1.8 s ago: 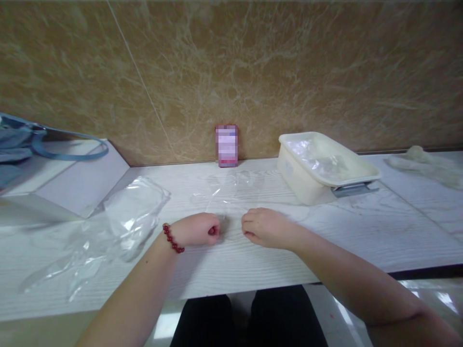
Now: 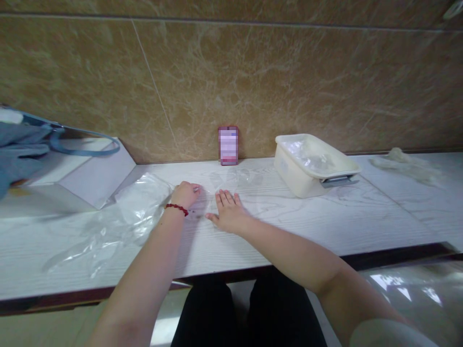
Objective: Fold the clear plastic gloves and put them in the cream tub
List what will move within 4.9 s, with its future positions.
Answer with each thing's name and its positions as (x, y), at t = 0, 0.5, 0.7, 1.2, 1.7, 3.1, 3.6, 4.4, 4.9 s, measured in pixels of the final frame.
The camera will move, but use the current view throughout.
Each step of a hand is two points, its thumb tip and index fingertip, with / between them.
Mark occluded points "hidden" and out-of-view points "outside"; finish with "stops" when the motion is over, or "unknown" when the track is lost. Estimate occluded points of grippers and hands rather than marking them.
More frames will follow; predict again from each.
left hand: (201, 190)/(200, 188) (202, 187)/(201, 184) (201, 191)/(200, 189) (200, 186)/(199, 182) (211, 185)/(205, 177) (217, 204)/(216, 192) (217, 205)/(216, 193) (216, 205)/(215, 191) (216, 198)/(215, 185)

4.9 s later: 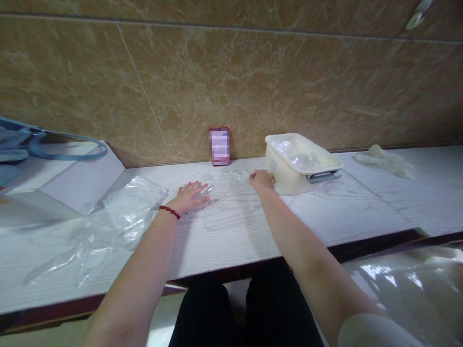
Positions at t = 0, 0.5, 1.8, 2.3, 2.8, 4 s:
clear plastic glove: (226, 197) (227, 194) (236, 192) (237, 194) (236, 193) (229, 200)
left hand: (209, 198)/(208, 186) (211, 184)/(209, 178) (231, 184)/(232, 182) (230, 186)/(233, 185) (226, 182)/(228, 181) (211, 220)/(212, 220)
right hand: (253, 176)/(253, 176) (245, 181)/(246, 169) (246, 187)/(242, 185) (247, 187)/(243, 184) (247, 187)/(242, 184) (247, 227)/(244, 206)

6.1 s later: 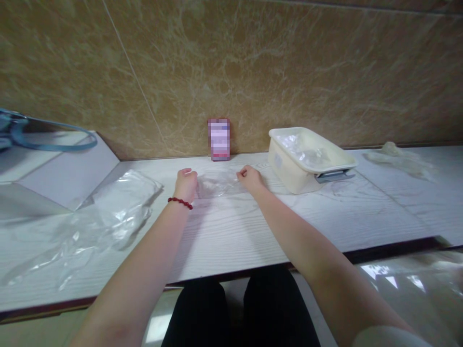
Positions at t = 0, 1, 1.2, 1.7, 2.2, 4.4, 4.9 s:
left hand: (195, 173)/(190, 169) (205, 192)/(200, 181) (206, 189)/(201, 179) (203, 182)/(200, 180) (202, 179)/(212, 196) (197, 178)/(195, 171) (195, 174)/(193, 172)
right hand: (238, 174)/(240, 176) (227, 195)/(224, 180) (220, 201)/(215, 180) (219, 194)/(214, 178) (219, 191)/(215, 179) (207, 204)/(208, 188) unknown

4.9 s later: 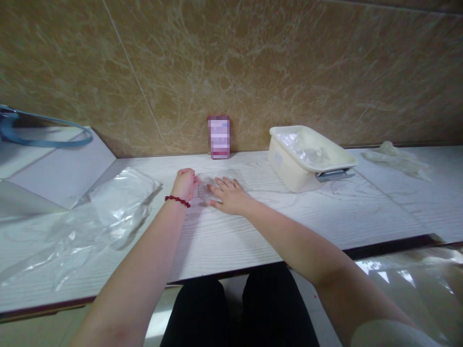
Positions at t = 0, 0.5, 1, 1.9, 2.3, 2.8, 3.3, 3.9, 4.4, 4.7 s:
clear plastic glove: (217, 187) (218, 184) (217, 184) (221, 183) (220, 189) (221, 189) (219, 189) (223, 176) (224, 183) (222, 185)
left hand: (195, 172)/(193, 170) (204, 174)/(203, 168) (212, 189)/(206, 180) (210, 200)/(202, 179) (211, 203)/(212, 196) (210, 200)/(211, 199) (212, 195)/(213, 194) (190, 161)/(199, 158) (210, 181)/(208, 179) (209, 181)/(205, 179)

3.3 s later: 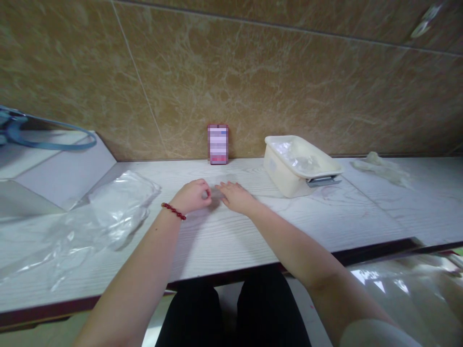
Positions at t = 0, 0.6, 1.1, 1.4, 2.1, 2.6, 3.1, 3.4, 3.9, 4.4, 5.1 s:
clear plastic glove: (216, 193) (221, 181) (222, 187) (219, 189) (220, 190) (222, 191) (223, 191) (225, 180) (288, 136) (296, 151) (295, 156)
left hand: (210, 198)/(210, 198) (190, 165)/(199, 163) (208, 185)/(207, 183) (207, 185)/(203, 183) (205, 179)/(207, 182) (210, 191)/(208, 183) (212, 184)/(211, 179) (215, 180)/(211, 170) (275, 137)/(274, 129) (286, 149)/(290, 146) (289, 160)/(285, 152)
right hand: (222, 199)/(215, 187) (229, 181)/(219, 176) (231, 183)/(223, 176) (231, 188)/(223, 180) (237, 189)/(229, 188) (239, 189)/(233, 189) (231, 190)/(226, 184) (237, 179)/(236, 172) (306, 133)/(301, 128) (309, 148)/(304, 146) (307, 155)/(302, 151)

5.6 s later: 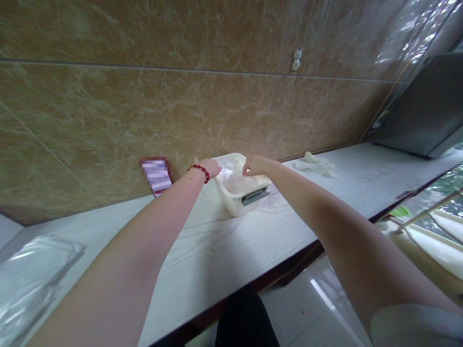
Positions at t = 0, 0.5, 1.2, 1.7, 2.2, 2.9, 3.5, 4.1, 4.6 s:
clear plastic glove: outside outside outside outside outside outside outside (63, 281) (137, 192)
left hand: (221, 169)/(218, 172) (200, 172)/(203, 175) (30, 316)/(44, 300) outside outside unknown
right hand: (247, 175)/(243, 176) (257, 166)/(253, 167) (144, 241)/(140, 241) (158, 235)/(155, 235) (160, 234)/(158, 233) (161, 234)/(159, 232) (155, 235)/(153, 232) (2, 280)/(21, 248) (141, 172)/(139, 170)

